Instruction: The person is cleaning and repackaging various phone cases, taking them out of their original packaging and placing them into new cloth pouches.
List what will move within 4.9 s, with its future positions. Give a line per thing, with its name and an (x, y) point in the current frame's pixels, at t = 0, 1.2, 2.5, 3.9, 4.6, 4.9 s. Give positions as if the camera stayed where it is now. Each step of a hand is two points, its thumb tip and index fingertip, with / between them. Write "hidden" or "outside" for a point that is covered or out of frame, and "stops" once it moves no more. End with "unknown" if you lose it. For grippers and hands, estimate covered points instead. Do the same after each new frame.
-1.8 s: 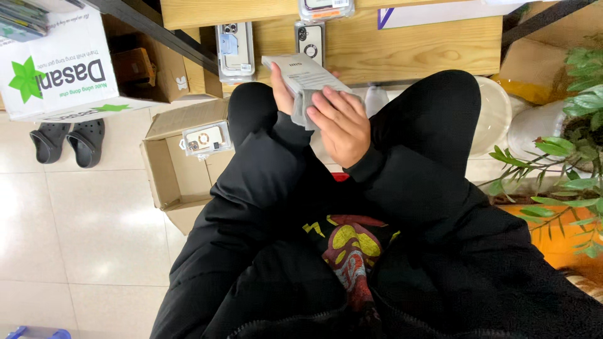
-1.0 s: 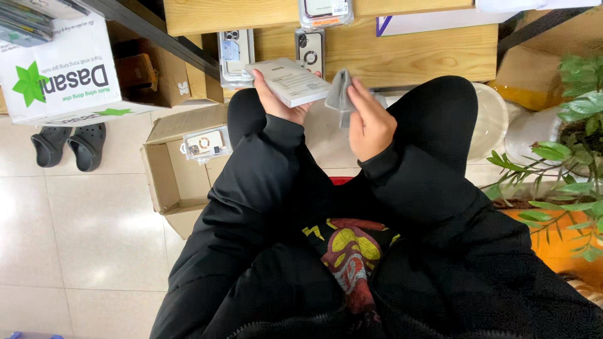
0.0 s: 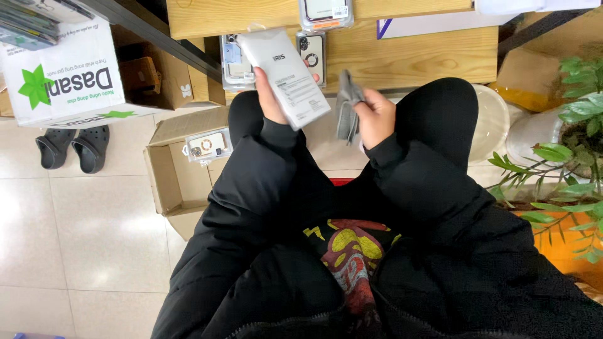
packaged phone case with rose-gold trim: (284, 78) (310, 81) (316, 72) (304, 59) stops
grey cleaning cloth: (349, 106) (327, 105) (346, 122) stops
left hand: (253, 74)/(292, 53) (318, 84)/(296, 48) (321, 80)/(282, 50) (278, 67)/(281, 60) (273, 69)/(275, 60) (274, 69)/(277, 59)
right hand: (352, 102)/(349, 84) (331, 115)/(325, 94) (338, 108)/(339, 99) (341, 103)/(339, 98) (337, 105)/(337, 101) (336, 106)/(337, 103)

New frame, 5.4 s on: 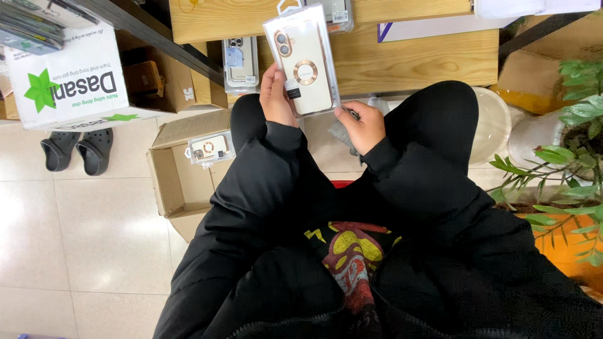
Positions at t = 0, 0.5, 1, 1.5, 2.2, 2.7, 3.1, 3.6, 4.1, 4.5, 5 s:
packaged phone case with rose-gold trim: (302, 61) (303, 62) (303, 61) (311, 62) (323, 15) outside outside outside stops
grey cleaning cloth: (347, 128) (347, 129) (347, 129) (346, 129) (352, 92) (349, 58) (353, 62) (346, 93) (345, 87) (342, 93) (342, 86)
left hand: (276, 74)/(280, 63) (280, 74)/(281, 65) (280, 76)/(280, 65) (288, 79)/(288, 66) (302, 45)/(297, 26) (308, 13)/outside (318, 20)/(293, 3) (338, 84)/(332, 81) (334, 81)/(324, 70) (333, 80)/(341, 86) (330, 84)/(331, 85)
right hand: (337, 109)/(337, 107) (338, 110)/(337, 110) (338, 110)/(337, 109) (338, 110)/(337, 114) (349, 65)/(347, 72) (351, 29)/(351, 42) (352, 30)/(353, 37) (354, 75)/(355, 48) (346, 84)/(352, 59) (349, 79)/(351, 64) (363, 70)/(359, 56)

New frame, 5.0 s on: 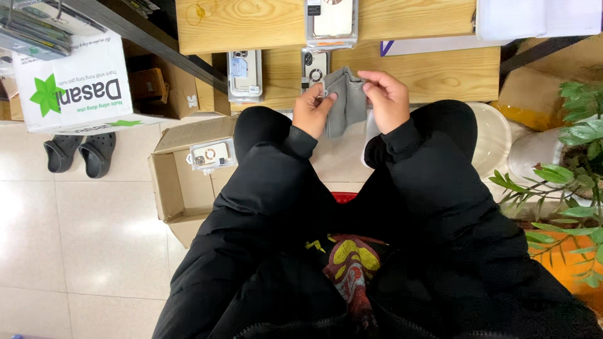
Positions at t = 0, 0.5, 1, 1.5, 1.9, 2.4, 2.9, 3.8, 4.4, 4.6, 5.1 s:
grey cleaning cloth: (343, 100) (340, 93) (332, 92) (338, 94) (345, 94) (351, 93) (349, 97) (341, 98) (345, 94) (345, 94) (328, 99)
left hand: (332, 97)/(332, 98) (319, 85)/(319, 85) (322, 87)/(322, 85) (319, 88)/(318, 74) (323, 90)/(328, 80) (329, 100)/(329, 89) (327, 94)/(325, 91) (331, 93)/(323, 84) (344, 100)/(338, 81) (348, 105)/(341, 77) (317, 81)/(308, 67)
right hand: (364, 85)/(361, 71) (378, 80)/(371, 71) (361, 101)/(354, 83) (363, 93)/(364, 88) (369, 87)/(372, 86) (376, 87)/(375, 85) (375, 87)/(376, 81) (354, 97)/(359, 74) (355, 105)/(355, 66) (354, 106)/(349, 68) (334, 114)/(331, 105)

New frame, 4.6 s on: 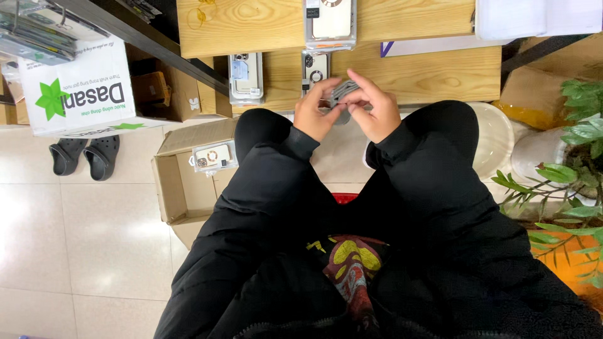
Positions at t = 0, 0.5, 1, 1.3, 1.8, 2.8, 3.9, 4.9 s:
grey cleaning cloth: (344, 96) (327, 101) (330, 93) (327, 106) (349, 106) (395, 74) (404, 83) (390, 83)
packaged phone case with dark purple trim: (317, 74) (317, 74) (317, 74) (317, 74) (317, 74) (314, 75) (361, 103) (329, 142)
left hand: (347, 107)/(339, 79) (316, 83)/(308, 70) (314, 79)/(308, 72) (322, 86)/(317, 88) (330, 84)/(332, 81) (331, 97)/(303, 83) (369, 145)/(336, 94) (323, 115)/(354, 118)
right hand: (353, 108)/(348, 70) (333, 116)/(330, 107) (336, 105)/(341, 90) (331, 120)/(331, 86) (355, 83)/(352, 78) (400, 63)/(397, 57) (394, 90)/(397, 81) (380, 93)/(380, 87)

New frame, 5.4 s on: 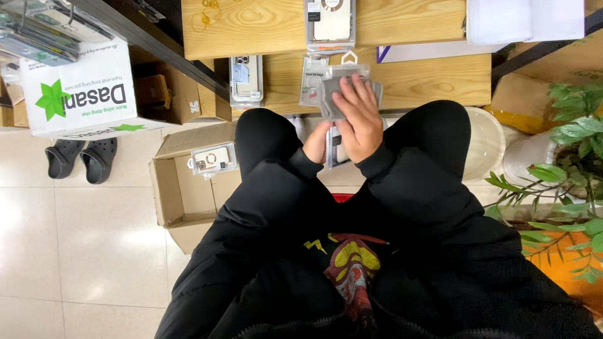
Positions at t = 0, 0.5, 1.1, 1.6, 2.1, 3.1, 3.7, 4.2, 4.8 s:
grey cleaning cloth: (349, 97) (327, 132) (381, 94) (359, 93) (341, 114) (359, 108) (350, 91) (322, 135) (317, 151)
packaged phone case with dark purple trim: (345, 115) (320, 105) (325, 106) (342, 128) (337, 120) (322, 108) (339, 127) (318, 110) (298, 101)
left hand: (331, 112)/(350, 110) (292, 96)/(333, 85) (303, 97)/(335, 91) (328, 115)/(349, 111) (312, 101)/(344, 98) (299, 95)/(328, 85) (327, 113)/(350, 102) (293, 96)/(333, 92) (267, 88)/(305, 74)
right hand: (341, 111)/(335, 90) (318, 149)/(308, 130) (380, 100)/(379, 87) (352, 108)/(346, 85) (329, 130)/(321, 110) (367, 118)/(363, 102) (342, 112)/(341, 87) (305, 165)/(301, 133) (318, 161)/(299, 157)

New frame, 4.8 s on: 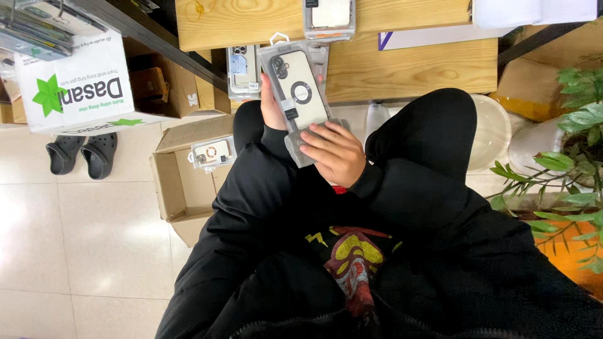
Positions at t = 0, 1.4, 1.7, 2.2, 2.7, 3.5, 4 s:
grey cleaning cloth: (316, 142) (341, 100) (318, 132) (315, 155) (377, 76) (335, 104) (369, 89)
packaged phone case with dark purple trim: (296, 90) (338, 116) (315, 95) (293, 89) (344, 112) (291, 86) (315, 97)
left hand: (263, 78)/(303, 62) (317, 98)/(339, 87) (286, 83)/(327, 76) (258, 72)/(304, 54) (330, 105)/(328, 75) (269, 81)/(261, 59) (302, 92)/(298, 62)
right hand: (316, 152)/(297, 148) (332, 113)/(322, 94) (309, 147)/(295, 134) (322, 157)/(305, 152) (379, 87)/(383, 66) (342, 114)/(336, 95) (378, 84)/(371, 76)

